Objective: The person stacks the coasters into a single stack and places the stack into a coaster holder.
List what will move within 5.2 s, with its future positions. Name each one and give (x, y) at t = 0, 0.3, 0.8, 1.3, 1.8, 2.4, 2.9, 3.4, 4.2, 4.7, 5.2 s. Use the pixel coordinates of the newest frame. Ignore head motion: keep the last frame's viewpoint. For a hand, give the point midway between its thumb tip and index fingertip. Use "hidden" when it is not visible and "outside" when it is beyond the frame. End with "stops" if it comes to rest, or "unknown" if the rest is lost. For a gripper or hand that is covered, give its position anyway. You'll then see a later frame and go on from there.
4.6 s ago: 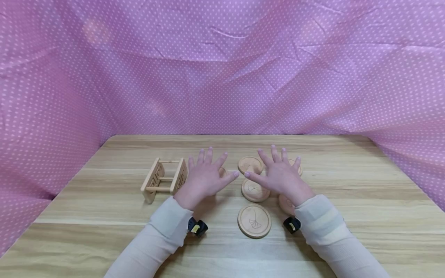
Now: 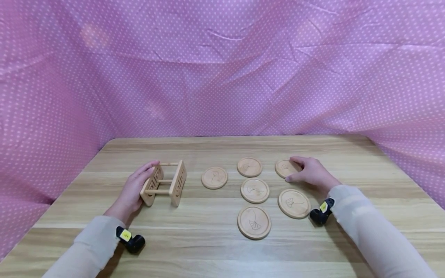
round wooden coaster: (289, 168) (289, 168) (288, 167) (287, 166) (282, 166) (280, 165) (276, 162) (269, 161) (257, 160) (253, 160) (251, 160)
right hand: (285, 168) (285, 167) (284, 166) (283, 165) (279, 165) (277, 164) (272, 161) (266, 160) (254, 160) (251, 158) (248, 159)

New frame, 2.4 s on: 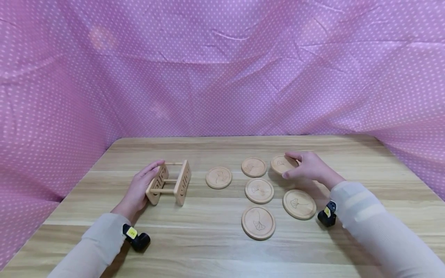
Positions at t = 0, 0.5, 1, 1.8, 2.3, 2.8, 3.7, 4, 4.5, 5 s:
round wooden coaster: (284, 164) (280, 161) (274, 160) (261, 160) (258, 159) (255, 159) (252, 164) stops
right hand: (281, 164) (276, 161) (271, 160) (258, 159) (255, 158) (252, 158) (250, 162) stops

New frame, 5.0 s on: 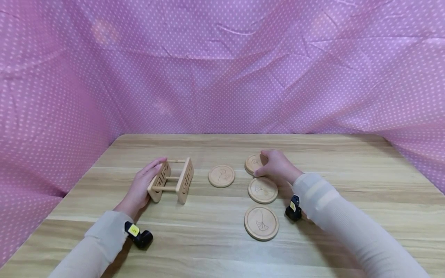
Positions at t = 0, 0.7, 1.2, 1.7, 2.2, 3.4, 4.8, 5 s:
round wooden coaster: (310, 212) (310, 212) (310, 212) (310, 212) (310, 212) (317, 211) (317, 206) (316, 202)

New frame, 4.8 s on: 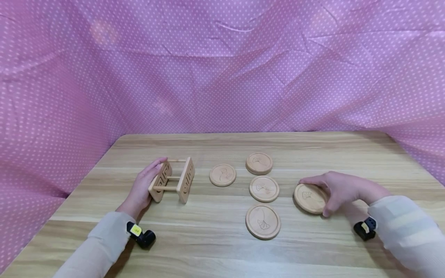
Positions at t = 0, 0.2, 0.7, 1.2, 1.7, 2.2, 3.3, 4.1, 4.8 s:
round wooden coaster: (311, 198) (310, 195) (307, 188) (297, 182) (288, 173) (279, 169) (263, 161) stops
right hand: (308, 198) (307, 195) (304, 188) (295, 181) (286, 173) (277, 167) (262, 169) (257, 169) (257, 169)

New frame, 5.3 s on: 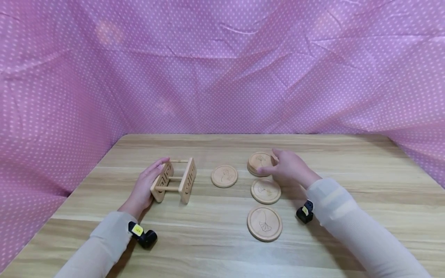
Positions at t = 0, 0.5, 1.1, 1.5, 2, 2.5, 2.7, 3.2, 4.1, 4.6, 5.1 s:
pale round wooden coaster: (266, 191) (266, 191) (266, 191) (266, 191) (265, 190) (265, 189) (265, 189) (265, 189) (265, 188) (266, 184) (267, 175)
right hand: (262, 159) (263, 166) (263, 181) (262, 188) (263, 194) (263, 192) (265, 194) (264, 192) (264, 189) (266, 184) (266, 176)

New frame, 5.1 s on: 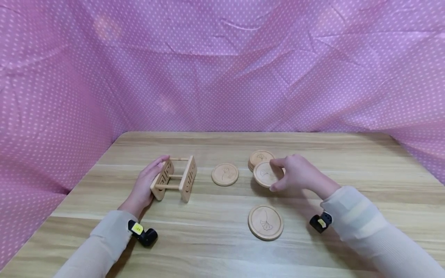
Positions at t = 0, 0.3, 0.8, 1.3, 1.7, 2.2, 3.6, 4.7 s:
pale round wooden coaster: (268, 175) (268, 170) (267, 164) (265, 160) (264, 158) stops
right hand: (268, 176) (273, 177) (270, 172) (268, 168) (265, 166) (262, 165) (269, 169) (262, 207)

